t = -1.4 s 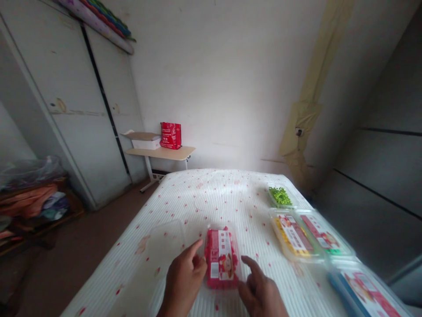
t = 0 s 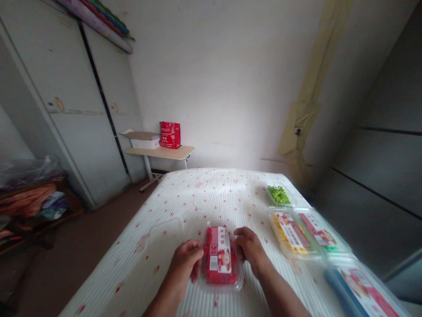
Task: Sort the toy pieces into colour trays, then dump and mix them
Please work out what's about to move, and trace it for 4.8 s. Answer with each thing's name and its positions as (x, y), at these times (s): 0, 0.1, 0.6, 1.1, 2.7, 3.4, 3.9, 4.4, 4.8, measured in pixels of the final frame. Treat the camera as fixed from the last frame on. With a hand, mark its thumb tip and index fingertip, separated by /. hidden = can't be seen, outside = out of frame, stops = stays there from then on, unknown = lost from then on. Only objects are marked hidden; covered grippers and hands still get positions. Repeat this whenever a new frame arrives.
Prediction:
clear tray of red toy pieces: (221, 260) (221, 260) (222, 259) (220, 258) (201, 225) (206, 215) stops
clear lid with pink label: (220, 252) (220, 252) (221, 251) (221, 250) (201, 217) (206, 209) stops
clear tray of lime green toy pieces: (278, 195) (278, 195) (278, 195) (278, 195) (241, 203) (238, 249) (226, 273) (230, 278) (227, 280)
plain clear plastic lid: (164, 246) (164, 246) (164, 246) (164, 246) (164, 246) (164, 246) (165, 249) (154, 260) (217, 274)
left hand: (203, 251)/(204, 251) (203, 250)/(201, 254) (204, 250)/(201, 253) (204, 250)/(201, 253) (188, 221)/(186, 222) (187, 211)/(185, 214) (156, 234)/(156, 225) (141, 234)/(141, 231) (200, 238)/(202, 234)
right hand: (238, 241)/(235, 235) (238, 240)/(235, 235) (232, 227)/(233, 228) (233, 228)/(233, 228) (240, 220)/(238, 220) (233, 289)/(228, 283) (234, 274)/(239, 281) (247, 275)/(242, 256) (252, 255)/(247, 252)

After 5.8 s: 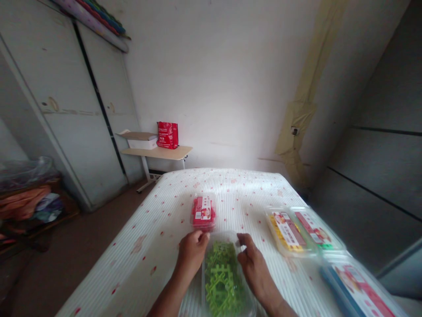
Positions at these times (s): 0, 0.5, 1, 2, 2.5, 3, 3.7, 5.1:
clear tray of lime green toy pieces: (224, 280) (224, 280) (226, 279) (225, 280) (225, 282) (225, 282) (225, 285) (230, 268)
plain clear plastic lid: (226, 275) (227, 274) (228, 274) (226, 274) (226, 276) (226, 276) (226, 279) (223, 262)
left hand: (209, 234)/(205, 246) (211, 234)/(210, 243) (211, 234)/(208, 242) (212, 233)/(210, 240) (203, 255)/(197, 273) (208, 271)/(200, 292) (209, 271)/(202, 285) (204, 255)/(201, 271)
right hand: (244, 255)/(237, 239) (237, 235)/(237, 241) (236, 236)/(239, 239) (235, 237)/(237, 240) (239, 239)/(239, 244) (242, 255)/(244, 266) (242, 254)/(244, 266) (276, 240)/(286, 220)

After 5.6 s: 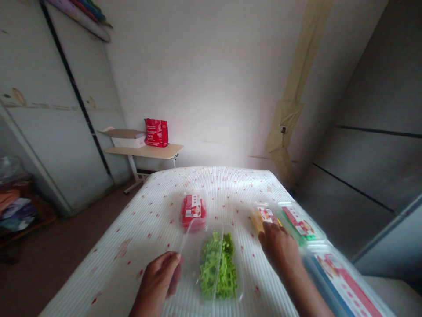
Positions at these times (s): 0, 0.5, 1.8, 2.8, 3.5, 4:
plain clear plastic lid: (198, 259) (151, 279) (149, 286) stops
clear tray of yellow toy pieces: (265, 225) (255, 235) (251, 242) (255, 241) stops
clear lid with maroon and white label: (268, 220) (256, 229) (258, 225) (219, 258) stops
left hand: (181, 253)/(180, 268) (138, 282)/(136, 283) (239, 248)/(245, 246) (202, 244)/(202, 232) (198, 241)/(202, 227) (200, 243)/(201, 229)
right hand: (266, 233)/(265, 232) (255, 245)/(250, 249) (262, 236)/(261, 242) (201, 289)/(194, 295) (237, 236)/(232, 229) (230, 225)/(228, 230)

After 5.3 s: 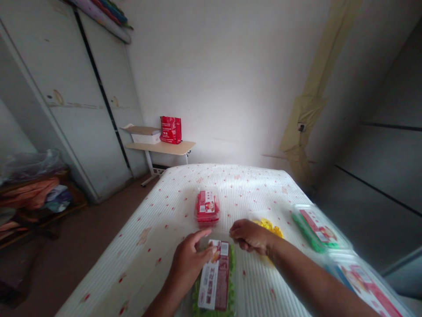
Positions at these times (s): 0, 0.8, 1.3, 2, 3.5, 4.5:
clear tray of lime green toy pieces: (216, 281) (218, 283) (218, 284) (220, 278) (222, 268) (223, 264)
clear lid with maroon and white label: (215, 274) (218, 273) (217, 276) (220, 268) (222, 257) (255, 221)
left hand: (211, 249)/(210, 232) (211, 248)/(209, 233) (211, 252)/(208, 235) (214, 245)/(209, 230) (204, 257)/(200, 245) (163, 284)/(165, 252)
right hand: (232, 237)/(233, 236) (233, 234)/(234, 239) (236, 243)/(238, 248) (242, 274)/(245, 283) (242, 275)/(247, 283) (277, 233)/(275, 238)

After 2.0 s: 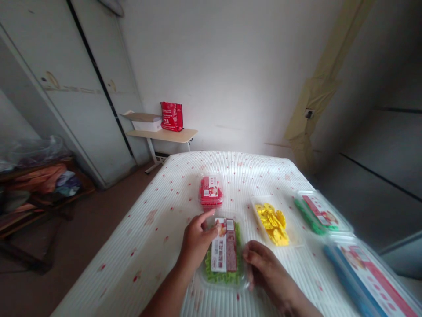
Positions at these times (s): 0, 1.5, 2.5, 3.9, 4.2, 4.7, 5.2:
clear lid with pink label: (211, 188) (211, 188) (211, 188) (208, 188) (189, 183) (179, 200) (181, 201)
clear tray of lime green toy pieces: (224, 254) (225, 246) (226, 243) stops
clear lid with maroon and white label: (224, 246) (225, 236) (259, 204) (248, 176) (233, 176) (211, 190) (210, 190)
left hand: (218, 226)/(213, 213) (208, 236)/(204, 225) (171, 258)/(171, 231) (228, 196)/(216, 174) (203, 176)/(197, 171) (191, 194)/(187, 191) (196, 197)/(196, 193)
right hand: (244, 251)/(247, 258) (245, 252)/(249, 259) (281, 215)/(277, 220) (262, 183)/(262, 182) (248, 180)/(245, 181) (220, 196)/(222, 193) (219, 197)/(221, 193)

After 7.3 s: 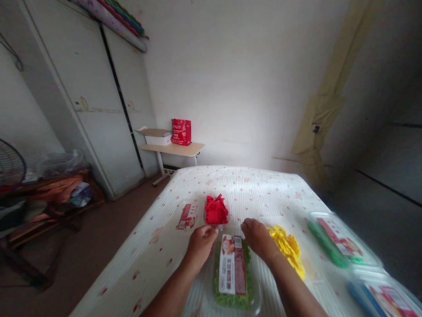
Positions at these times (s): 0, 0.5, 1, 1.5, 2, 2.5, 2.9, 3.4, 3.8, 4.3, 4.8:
clear tray of lime green toy pieces: (233, 272) (226, 287) stops
clear lid with maroon and white label: (233, 264) (223, 282) (223, 283) (225, 285) (227, 285) (285, 243) (284, 244) (285, 245) stops
left hand: (218, 230)/(217, 239) (215, 239)/(208, 251) (214, 241)/(207, 252) (212, 243)/(208, 252) (210, 241)/(211, 244) (265, 217)/(263, 216) (266, 219)/(262, 219) (266, 220)/(264, 222) unknown
right hand: (245, 225)/(242, 233) (241, 239)/(243, 248) (239, 240)/(242, 248) (246, 242)/(247, 257) (251, 260)/(248, 257) (298, 224)/(292, 223) (297, 229)/(293, 234) (294, 228)/(297, 237) (299, 230)/(302, 244) (305, 248)/(307, 256) (307, 251)/(311, 261)

